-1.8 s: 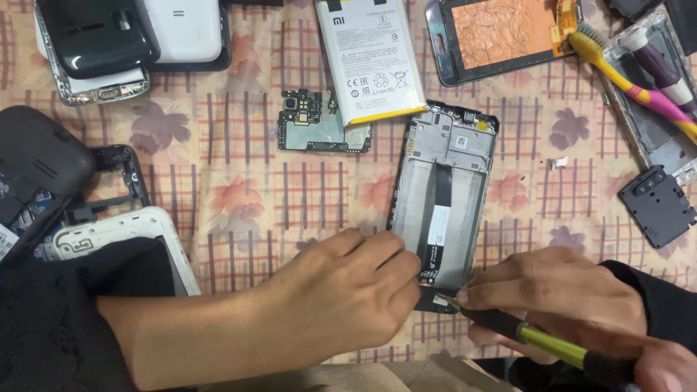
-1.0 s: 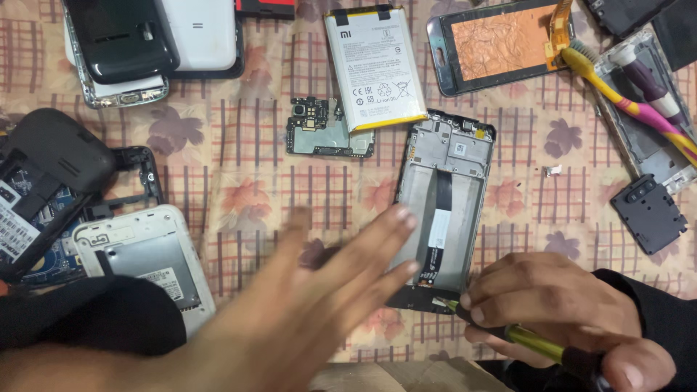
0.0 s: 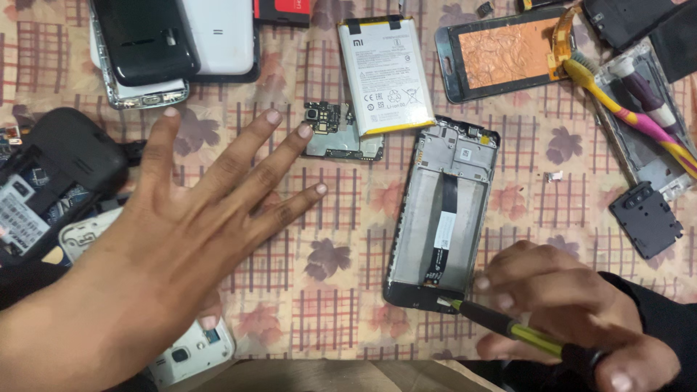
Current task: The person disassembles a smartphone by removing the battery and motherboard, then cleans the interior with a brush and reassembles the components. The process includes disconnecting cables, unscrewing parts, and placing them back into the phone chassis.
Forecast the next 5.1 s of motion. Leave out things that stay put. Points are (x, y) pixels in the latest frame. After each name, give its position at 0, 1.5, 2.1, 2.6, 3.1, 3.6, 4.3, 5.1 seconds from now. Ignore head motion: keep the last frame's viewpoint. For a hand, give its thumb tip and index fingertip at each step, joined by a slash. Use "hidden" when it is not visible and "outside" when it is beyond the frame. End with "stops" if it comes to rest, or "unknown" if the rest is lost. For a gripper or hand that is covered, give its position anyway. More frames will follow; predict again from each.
green and black screwdriver: (525, 333) (541, 353) (532, 351) (531, 351) (521, 354) (525, 355) (524, 352) (516, 353)
left hand: (211, 270)/(311, 191) (389, 304)/(403, 275) (406, 301)/(408, 284) (409, 298)/(405, 288) (410, 300)/(405, 287) (409, 297)/(405, 287) (405, 291)/(411, 265) (403, 294)/(408, 271)
right hand: (541, 362)/(581, 336) outside/(577, 365) (558, 381)/(580, 355) (560, 374)/(520, 345) (520, 363)/(511, 331) (555, 357)/(535, 336) (526, 345)/(531, 327) (498, 362)/(467, 334)

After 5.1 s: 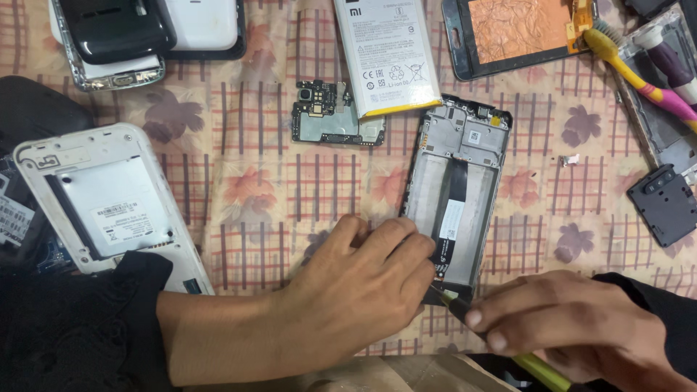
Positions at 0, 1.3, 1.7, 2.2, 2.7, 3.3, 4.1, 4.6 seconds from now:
green and black screwdriver: (518, 354) (531, 342) (533, 344) (522, 343) (531, 342) (522, 354) (499, 368) (496, 364)
right hand: (499, 362)/(467, 335) (563, 365)/(520, 333) (616, 349)/(547, 338) (556, 369)/(594, 361) (610, 339)/(533, 322) (543, 364)/(525, 348) (522, 360)/(526, 345) outside/(514, 389)

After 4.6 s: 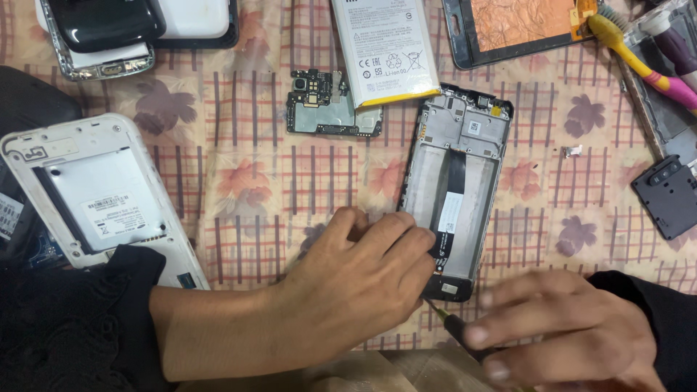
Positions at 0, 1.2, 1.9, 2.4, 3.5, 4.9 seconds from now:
green and black screwdriver: (495, 365) (511, 361) (504, 366) (512, 363) (524, 363) (544, 361)
left hand: (401, 281)/(402, 260) (398, 284)/(405, 258) (396, 286)/(404, 255) (396, 285)/(401, 259) (394, 287)/(402, 257) (385, 296)/(379, 281)
right hand: outside/(514, 390) (533, 375)/(535, 364) (516, 356)/(529, 340) (538, 382)/(526, 357) (576, 379)/(473, 342) (548, 366)/(568, 358)

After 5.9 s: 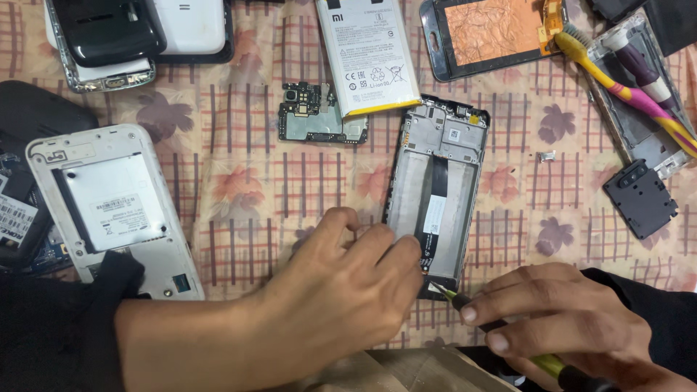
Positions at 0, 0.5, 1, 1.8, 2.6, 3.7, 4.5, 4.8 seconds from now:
green and black screwdriver: (523, 345) (519, 350) (542, 345) (518, 330) (512, 331) (513, 332) (515, 338) (514, 339)
left hand: (369, 299)/(374, 271) (370, 297)/(372, 278) (362, 298)/(371, 276) (360, 293)/(381, 265) (365, 298)/(385, 268) (360, 296)/(387, 259) (368, 289)/(380, 267) (370, 289)/(386, 262)
right hand: (483, 339)/(515, 335) (494, 350)/(517, 338) (508, 336)/(535, 327) (491, 345)/(594, 357) (545, 355)/(549, 339) (482, 344)/(506, 336) (481, 331)/(550, 340) (474, 327)/(599, 360)

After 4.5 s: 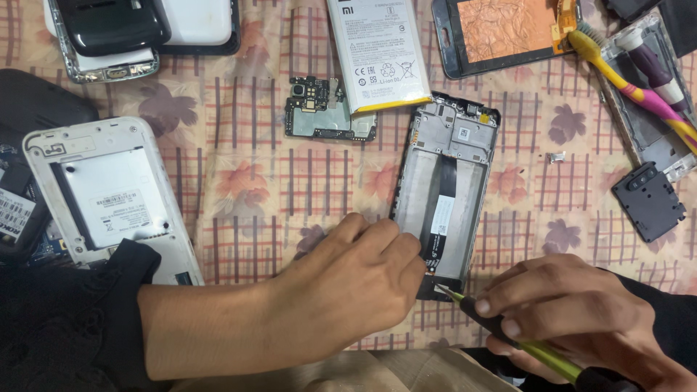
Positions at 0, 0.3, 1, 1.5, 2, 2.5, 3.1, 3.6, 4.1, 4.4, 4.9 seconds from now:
green and black screwdriver: (523, 342) (522, 344) (521, 344) (524, 340) (521, 347) (518, 348) (534, 350) (549, 319) (531, 302) (527, 310) (525, 315)
narrow black speaker module: (432, 289) (432, 289) (432, 289) (432, 289) (432, 289) (432, 289) (421, 302) (360, 233) (348, 215) (346, 220) (344, 222)
open gray smartphone chassis: (444, 197) (444, 198) (444, 198) (445, 198) (445, 201) (442, 214) (438, 217) (437, 225) stops
left hand: (373, 289)/(385, 267) (375, 290)/(392, 262) (370, 291)/(389, 264) (367, 294)/(392, 262) (390, 305)/(396, 275) (394, 319)/(393, 275) (391, 319)/(391, 276) (330, 236)/(337, 220) (306, 221)/(316, 212) (311, 233)/(328, 226) (311, 228)/(311, 227)
right hand: (486, 334)/(561, 346) (479, 330)/(614, 369) (497, 344)/(566, 359) (515, 345)/(561, 343) (521, 376)/(558, 383) (506, 367)/(613, 388) (524, 377)/outside (524, 336)/(654, 375) (515, 334)/(584, 344) (502, 332)/(620, 369) (501, 331)/(611, 372)

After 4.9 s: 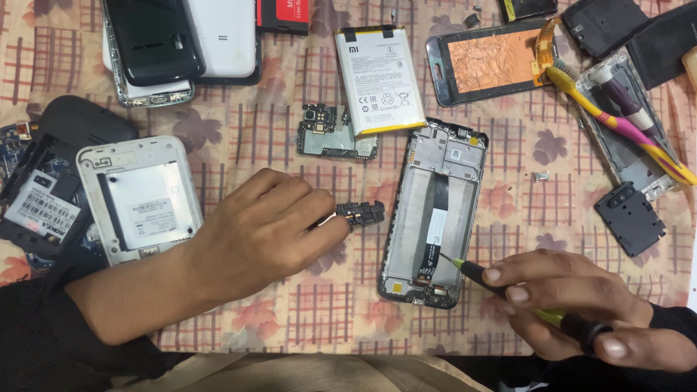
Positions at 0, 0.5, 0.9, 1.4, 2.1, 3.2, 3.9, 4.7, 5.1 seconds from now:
green and black screwdriver: (523, 301) (527, 304) (529, 306) (533, 303) (624, 229) (528, 185) stops
yellow and pink toothbrush: (609, 121) (609, 121) (609, 121) (609, 121) (609, 121) (612, 127) (593, 127) (508, 175) (503, 163)
narrow black speaker module: (353, 213) (349, 220) (345, 212) (343, 197) (335, 185) (332, 194) stops
black flex cable with white label: (436, 225) (436, 225) (436, 225) (436, 225) (436, 225) (436, 225) (402, 239) (386, 243) (390, 252)
left hand: (325, 221)/(325, 219) (338, 234)/(342, 226) (319, 223)/(325, 215) (330, 201)/(325, 189) (297, 200)/(306, 175) (348, 241)/(351, 203) (406, 306)/(416, 278) (377, 323)/(370, 298) (396, 322)/(410, 295)
right hand: (501, 317)/(591, 327) (507, 318)/(558, 318) (512, 316)/(540, 304) (520, 318)/(565, 311) (651, 267)/(650, 256) (628, 151)/(626, 126) (623, 143)/(613, 126) (558, 193)/(538, 189) (563, 177)/(537, 157)

